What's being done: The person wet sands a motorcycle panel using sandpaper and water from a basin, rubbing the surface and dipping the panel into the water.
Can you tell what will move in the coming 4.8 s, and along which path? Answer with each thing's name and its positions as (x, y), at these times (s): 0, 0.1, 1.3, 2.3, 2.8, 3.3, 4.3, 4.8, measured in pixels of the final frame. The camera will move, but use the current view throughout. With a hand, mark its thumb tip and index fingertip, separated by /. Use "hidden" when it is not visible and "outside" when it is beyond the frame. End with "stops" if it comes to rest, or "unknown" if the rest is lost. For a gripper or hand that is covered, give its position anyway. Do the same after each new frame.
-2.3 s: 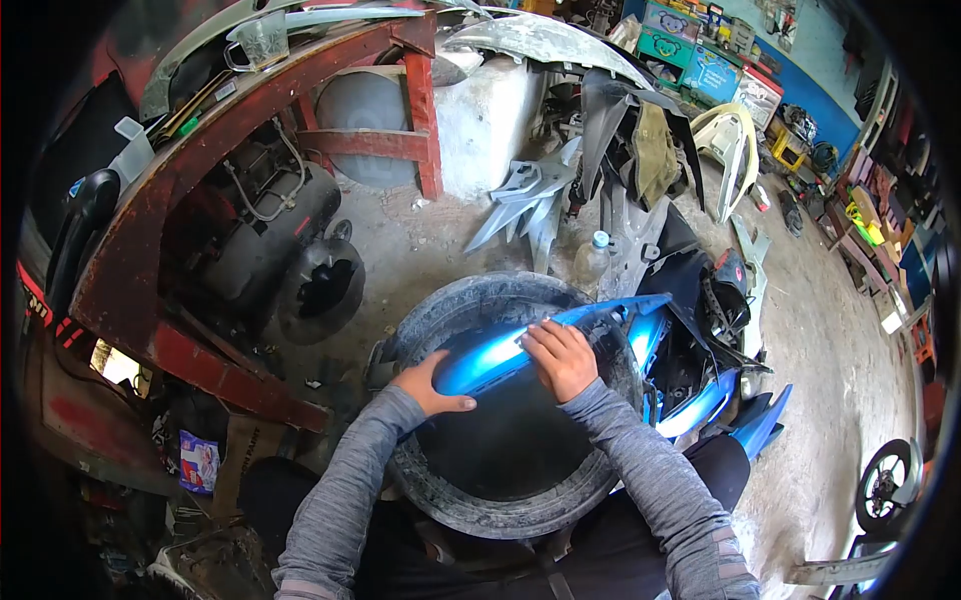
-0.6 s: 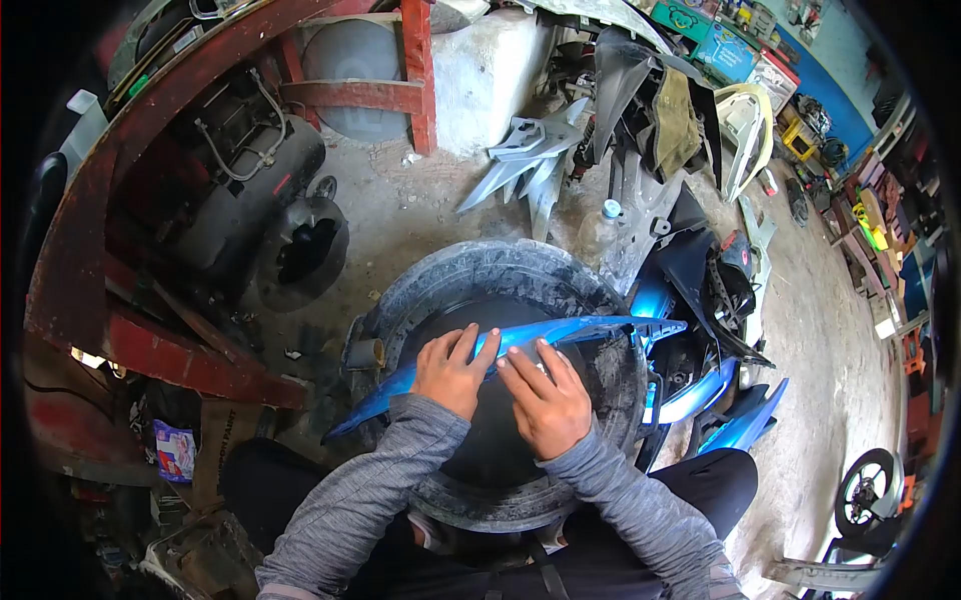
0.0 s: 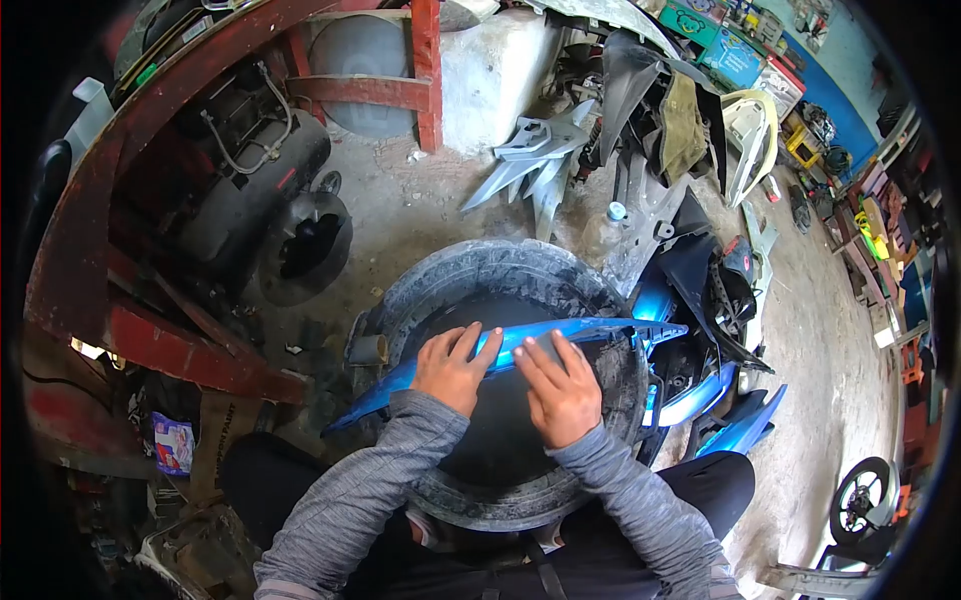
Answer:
left hand: (470, 365)/(497, 328) (462, 364)/(499, 327) (453, 367)/(494, 333) (451, 370)/(492, 333) (461, 365)/(493, 334) (454, 368)/(493, 332) (451, 361)/(486, 328) (448, 360)/(487, 331)
right hand: (549, 378)/(529, 342) (561, 367)/(551, 329) (554, 370)/(544, 336) (571, 354)/(562, 317) (567, 358)/(559, 326) (527, 382)/(511, 350) (535, 364)/(522, 332) (576, 345)/(567, 313)

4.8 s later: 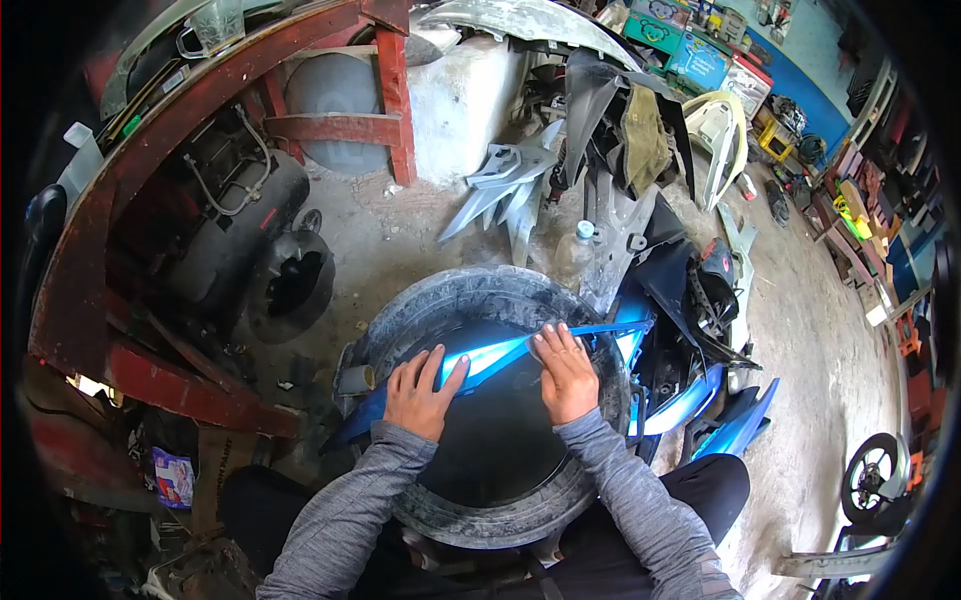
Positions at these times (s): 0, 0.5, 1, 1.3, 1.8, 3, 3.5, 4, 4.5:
left hand: (429, 387)/(464, 356) (477, 395)/(463, 349) (461, 394)/(468, 353) unknown
right hand: (551, 364)/(540, 333) (543, 370)/(535, 339) (531, 390)/(521, 354) (535, 393)/(524, 357) (533, 380)/(527, 345) (548, 373)/(541, 337) (526, 384)/(519, 350) (531, 375)/(525, 339) (542, 371)/(539, 336)

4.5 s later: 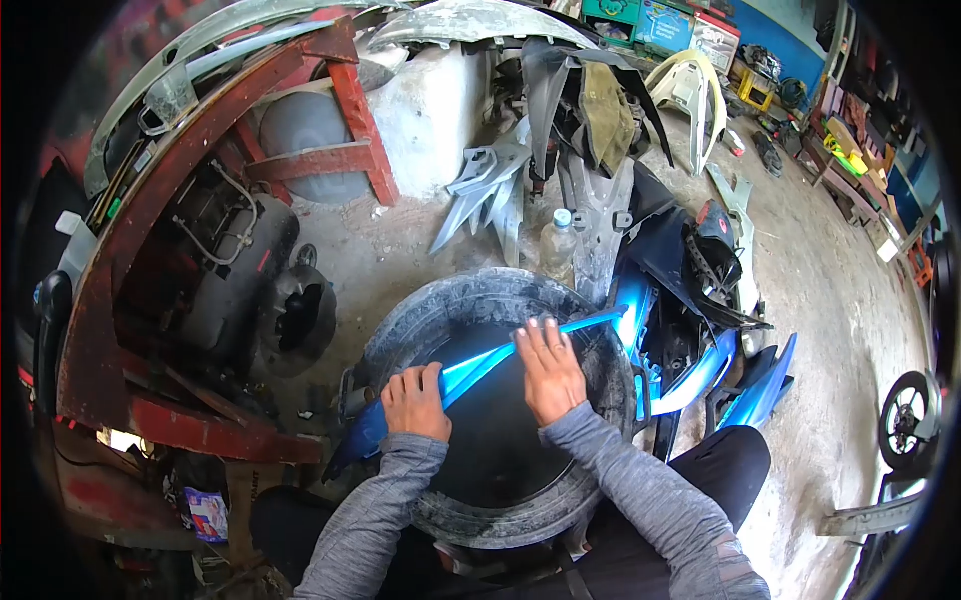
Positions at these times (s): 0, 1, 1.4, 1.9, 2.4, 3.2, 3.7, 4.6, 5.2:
left hand: (430, 404)/(434, 362) (464, 396)/(454, 373) (456, 391)/(454, 372) stops
right hand: (532, 366)/(522, 333) (557, 363)/(547, 332) (537, 374)/(528, 342) (503, 386)/(491, 354) (527, 379)/(520, 347) (516, 376)/(507, 348) (553, 351)/(550, 324) (558, 346)/(555, 317) (559, 347)/(558, 317)

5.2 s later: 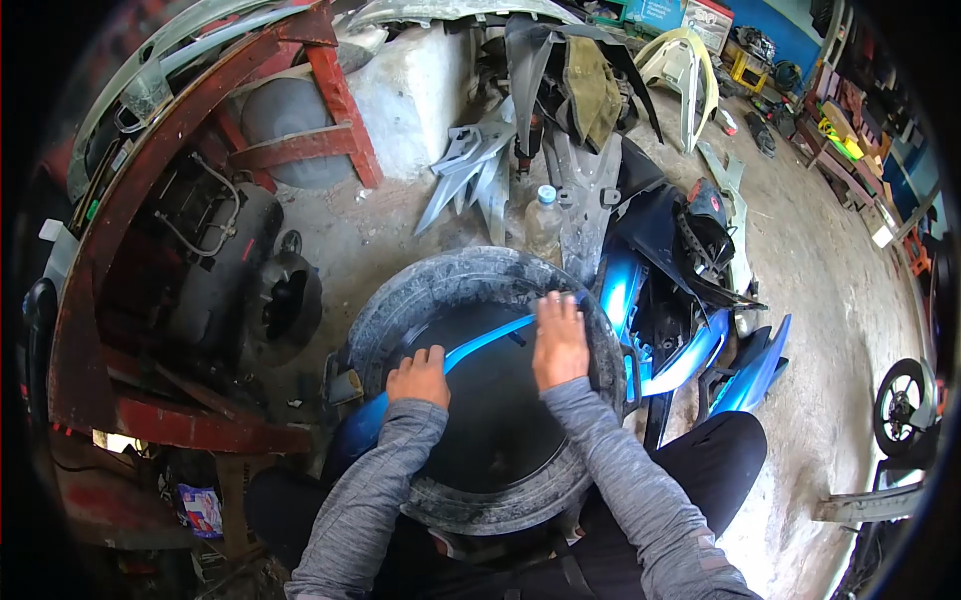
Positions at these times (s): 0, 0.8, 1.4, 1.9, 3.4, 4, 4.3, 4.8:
right hand: (545, 327)/(543, 296) (550, 324)/(554, 298) (533, 340)/(533, 315) (535, 335)/(532, 305) (471, 381)/(454, 349) (487, 364)/(473, 334) (553, 319)/(547, 290) (523, 340)/(514, 308)

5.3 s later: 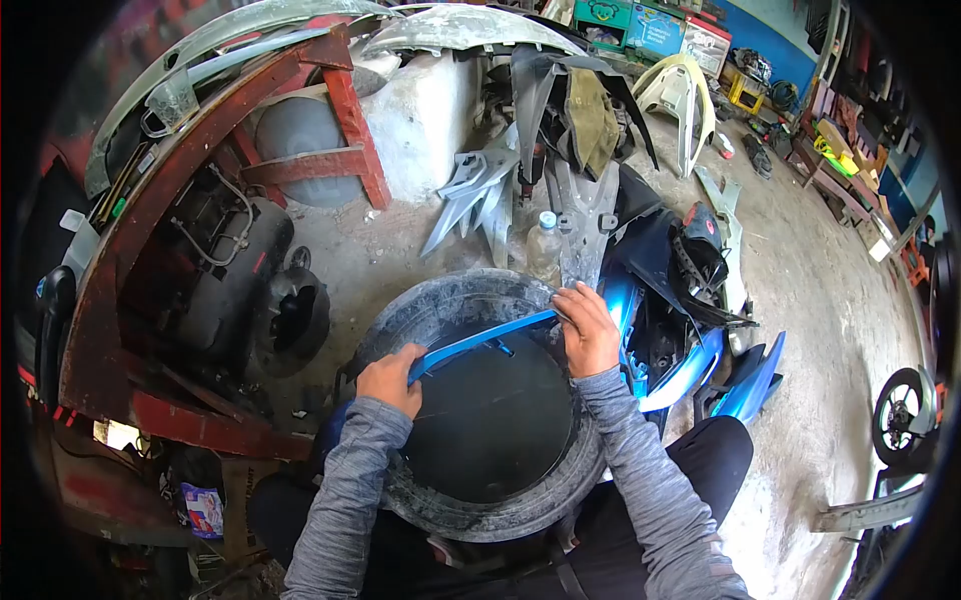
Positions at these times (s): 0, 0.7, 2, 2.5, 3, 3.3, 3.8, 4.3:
long blue motorcycle panel: (425, 363) (445, 377) (446, 372) stops
small gray sandpaper piece: hidden (540, 325) (531, 327) (531, 324) (534, 319) (560, 308) (535, 325) (524, 334)
left hand: (410, 378)/(419, 350) (494, 384)/(475, 343) (469, 362)/(458, 351) (468, 365)/(458, 354) (469, 365)/(458, 354) (461, 361)/(450, 350) stops
right hand: (568, 317)/(560, 294) (559, 341)/(544, 305) (545, 347)/(538, 311) (547, 339)/(541, 304) (542, 341)/(537, 304) (569, 324)/(566, 291) (550, 338)/(541, 304) (535, 350)/(525, 313)

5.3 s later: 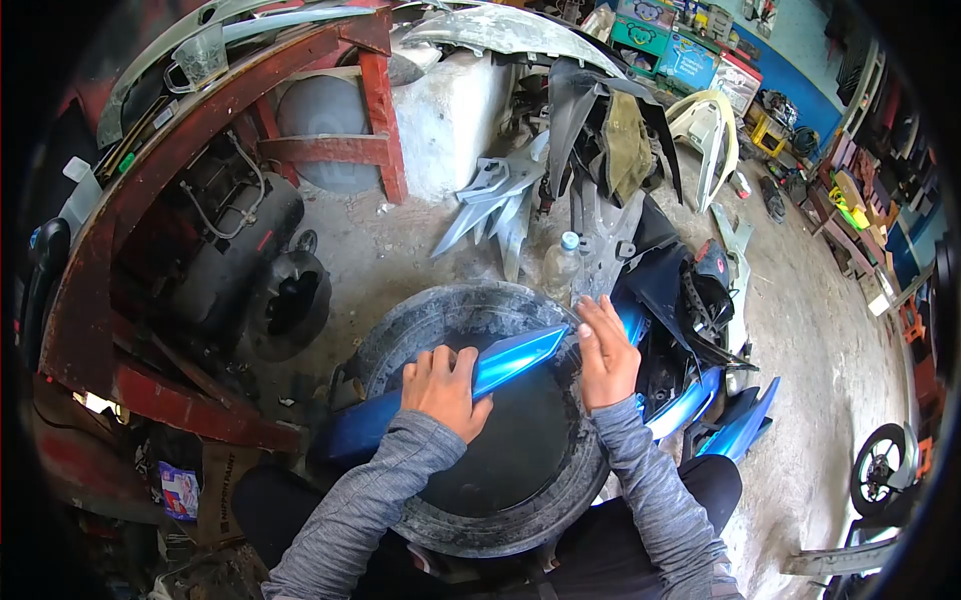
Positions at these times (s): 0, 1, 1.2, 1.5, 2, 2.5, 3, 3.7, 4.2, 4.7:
small gray sandpaper piece: (578, 333) (533, 358) (521, 374) (527, 365) (524, 363) (497, 385) (539, 358) (546, 357) (564, 352) (568, 350)
left hand: (480, 393)/(470, 351) (478, 392)/(463, 352) (474, 388)/(460, 349) (472, 387)/(460, 348) (477, 389)/(469, 349) (475, 393)/(477, 335) (517, 380)/(516, 339) (484, 403)/(475, 347) stops
right hand: (583, 328)/(579, 305) (541, 377)/(537, 343) (530, 396)/(521, 361) (536, 381)/(533, 348) (526, 383)/(522, 357) (506, 403)/(498, 377) (543, 373)/(543, 349) (556, 371)/(549, 348) (573, 365)/(566, 343) (576, 364)/(570, 340)

